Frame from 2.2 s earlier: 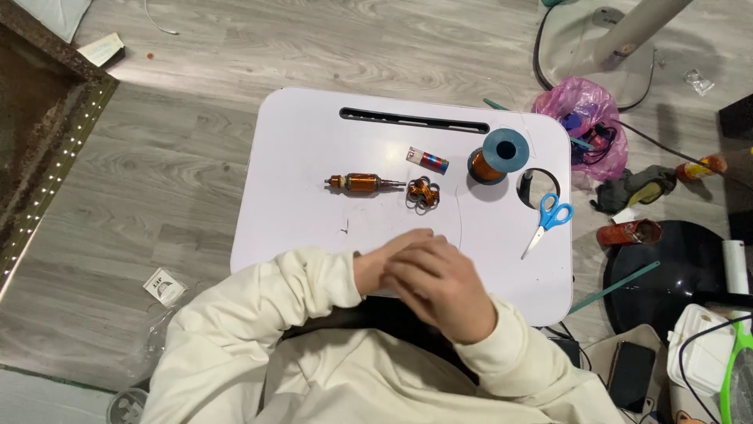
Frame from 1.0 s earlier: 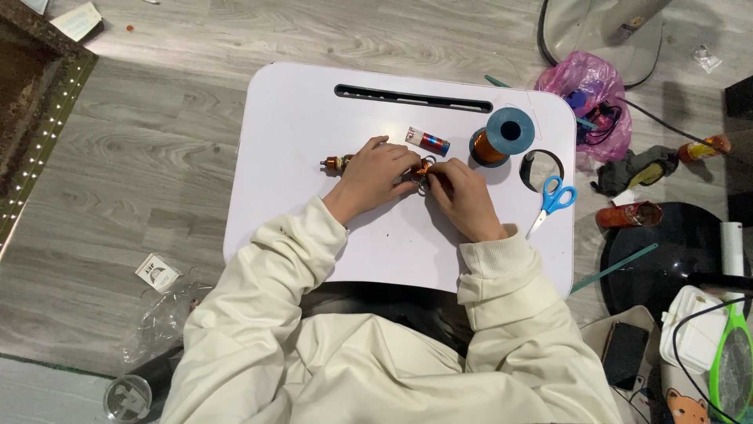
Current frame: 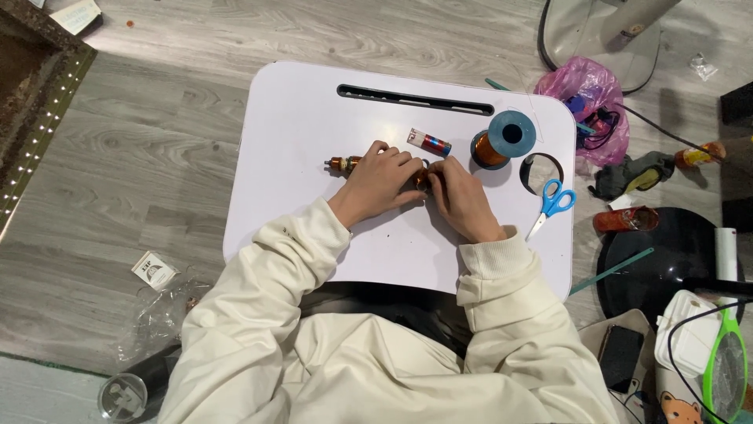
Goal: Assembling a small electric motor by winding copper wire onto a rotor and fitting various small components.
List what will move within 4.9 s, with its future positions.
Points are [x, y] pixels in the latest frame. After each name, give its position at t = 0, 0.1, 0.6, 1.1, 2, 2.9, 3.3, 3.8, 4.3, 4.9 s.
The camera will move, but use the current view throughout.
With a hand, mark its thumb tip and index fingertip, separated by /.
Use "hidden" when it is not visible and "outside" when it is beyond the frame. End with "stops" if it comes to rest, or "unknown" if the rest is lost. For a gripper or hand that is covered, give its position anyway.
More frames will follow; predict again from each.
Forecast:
flower-shaped metal ring core wound with copper wire: [424, 178] [424, 180] [427, 178] [428, 177] [431, 177] [430, 179] [434, 178] [435, 170] [441, 166] [442, 169]
left hand: [419, 196]/[419, 170] [424, 197]/[421, 172] [427, 198]/[421, 173] [425, 196]/[421, 174] [425, 181]/[420, 177] [423, 184]/[416, 179] [423, 181]/[421, 173] [423, 176]/[424, 172] [420, 162]/[427, 161] [419, 164]/[428, 163]
right hand: [432, 175]/[430, 173] [431, 175]/[429, 174] [433, 175]/[430, 176] [437, 172]/[436, 172] [442, 169]/[443, 171] [450, 167]/[448, 168] [451, 181]/[440, 161] [446, 174]/[443, 156] [455, 172]/[451, 154] [453, 172]/[450, 154]

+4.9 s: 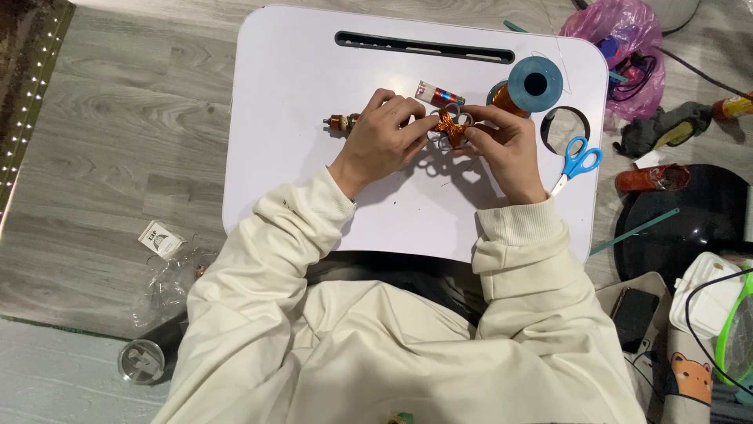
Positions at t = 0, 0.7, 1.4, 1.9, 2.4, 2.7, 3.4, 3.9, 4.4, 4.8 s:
flower-shaped metal ring core wound with copper wire: [452, 127] [447, 130] [428, 142] [407, 192] [407, 177] [411, 167] stops
left hand: [426, 122]/[436, 121] [427, 123]/[440, 118] [431, 128]/[438, 120] [421, 167]/[410, 148] [413, 203]/[413, 153] [418, 192]/[421, 140] [417, 189]/[424, 139] [420, 184]/[423, 130] [414, 184]/[425, 132] [419, 187]/[425, 139]
right hand: [465, 130]/[462, 110] [460, 132]/[458, 109] [464, 129]/[454, 113] [448, 151]/[438, 141] [432, 174]/[424, 162] [429, 178]/[423, 157] [424, 173]/[424, 159] [435, 157]/[431, 148] [434, 161]/[431, 151] [433, 159]/[432, 154]

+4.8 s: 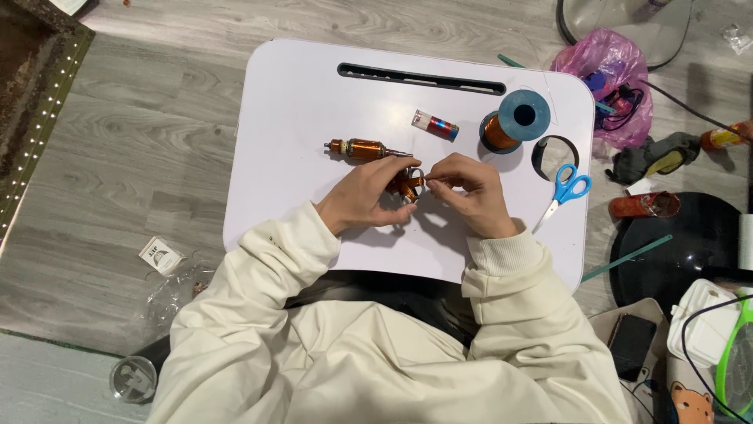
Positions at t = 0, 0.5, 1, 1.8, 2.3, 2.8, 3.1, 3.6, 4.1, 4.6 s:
flower-shaped metal ring core wound with copper wire: [407, 185] [406, 183] [393, 167] [390, 168] [393, 168] [391, 160] [393, 160] [399, 172] [396, 172] [390, 160]
left hand: [415, 208]/[420, 163] [415, 207]/[419, 159] [400, 193]/[412, 153] [396, 169]/[411, 151] [402, 170]/[416, 150] [398, 165]/[410, 144] [399, 167]/[411, 146] [402, 174]/[413, 159] [404, 176]/[416, 157] [401, 164]/[411, 150]
right hand: [428, 181]/[427, 177] [433, 179]/[436, 181] [451, 169]/[449, 171] [454, 176]/[451, 176] [457, 174]/[454, 176] [458, 168]/[450, 179] [440, 173]/[438, 182] [416, 193]/[411, 194] [436, 173]/[428, 176] [457, 159]/[445, 162]

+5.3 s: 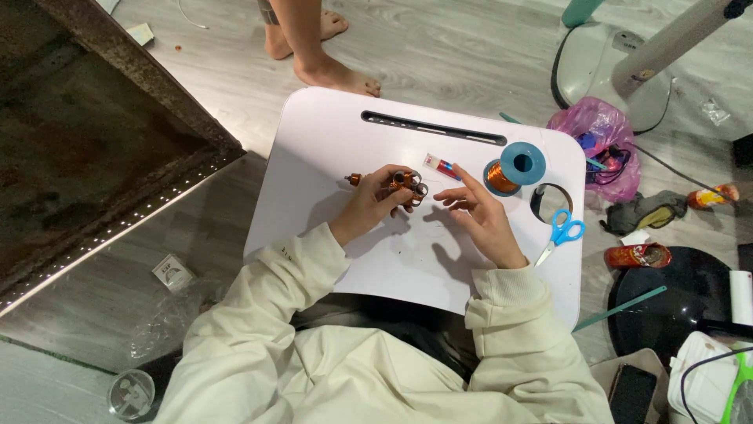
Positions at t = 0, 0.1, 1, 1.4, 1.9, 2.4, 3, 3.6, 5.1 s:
flower-shaped metal ring core wound with copper wire: [407, 187] [407, 188] [414, 206] [412, 208] [412, 225] [420, 217] [415, 193] [418, 214] [390, 170]
left hand: [410, 191]/[414, 175] [410, 193]/[415, 177] [421, 211]/[429, 194] [423, 210]/[433, 193] [432, 220]/[432, 223] [431, 233]/[436, 214] [411, 190]/[407, 185] [420, 213]/[421, 203] [383, 168]/[379, 162]
right hand: [450, 209]/[448, 170] [449, 210]/[448, 168] [435, 212]/[430, 184] [439, 205]/[435, 204] [428, 207]/[425, 208] [434, 199]/[436, 202] [421, 209]/[417, 213] [432, 212]/[430, 214] [441, 201]/[434, 205]

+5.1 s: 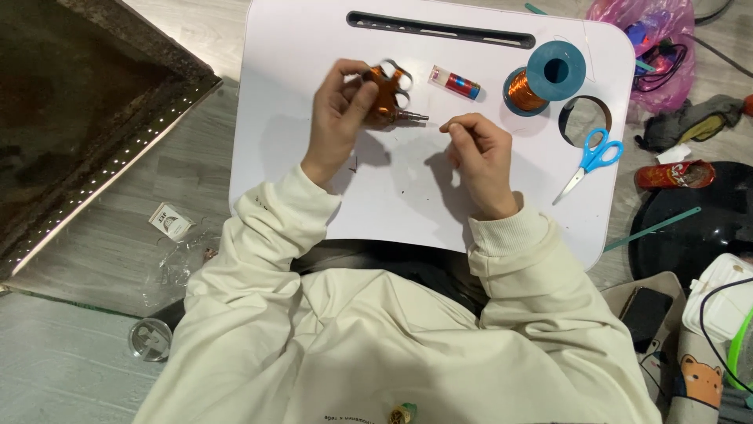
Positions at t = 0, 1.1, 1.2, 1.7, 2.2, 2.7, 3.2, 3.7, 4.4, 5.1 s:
flower-shaped metal ring core wound with copper wire: [386, 90] [375, 80] [376, 85] [381, 73] stops
copper-wound motor rotor with steel shaft: [379, 113] [401, 115] [403, 117] [406, 111] [409, 114] [411, 109] [411, 111] [413, 112] [411, 119] [400, 119]
left hand: [375, 88]/[371, 80] [369, 54]/[364, 62] [372, 53]/[363, 59] [370, 90]/[363, 96] [367, 115]/[368, 109] [364, 107]/[368, 110] [368, 112]/[370, 106] [369, 111]/[371, 108] [374, 116]/[374, 112] [390, 144]/[404, 105]
right hand: [451, 126]/[443, 132] [442, 112]/[433, 98] [444, 110]/[436, 94] [446, 121]/[445, 118] [450, 124]/[452, 120] [451, 116]/[451, 117] [450, 122]/[456, 115] [454, 119]/[452, 113] [448, 108]/[446, 101] [410, 110]/[423, 113]

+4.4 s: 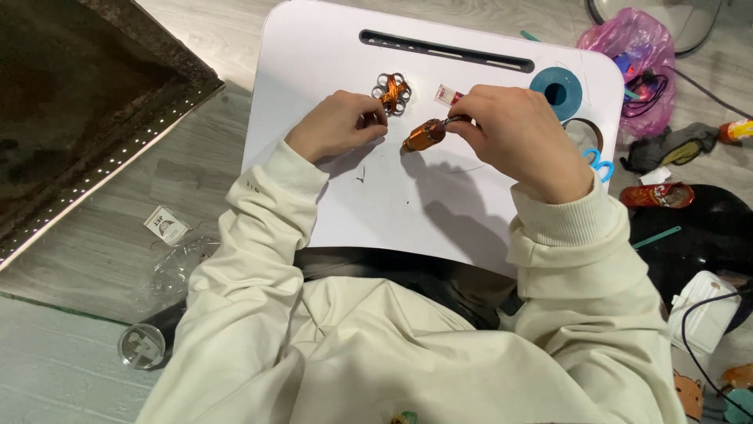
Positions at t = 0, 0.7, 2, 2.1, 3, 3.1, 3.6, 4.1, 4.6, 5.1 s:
copper-wound motor rotor with steel shaft: [426, 134] [418, 135] [421, 125] [422, 126] [426, 126] [428, 125] [432, 131] [433, 128] [433, 134] [424, 101]
left hand: [384, 130]/[383, 126] [399, 157]/[413, 121] [407, 157]/[417, 112] [406, 156]/[417, 112] [406, 156]/[416, 117] [405, 156]/[416, 117] [406, 155]/[417, 117] [407, 153]/[415, 121] [408, 156]/[415, 125] [437, 129]/[424, 72]
right hand: [457, 125]/[456, 119] [423, 126]/[434, 129] [430, 117]/[451, 117] [430, 118]/[450, 117] [438, 108]/[467, 116] [443, 111]/[457, 111] [444, 117]/[458, 113] [451, 111]/[450, 112] [445, 119]/[462, 119] [446, 112]/[456, 102]

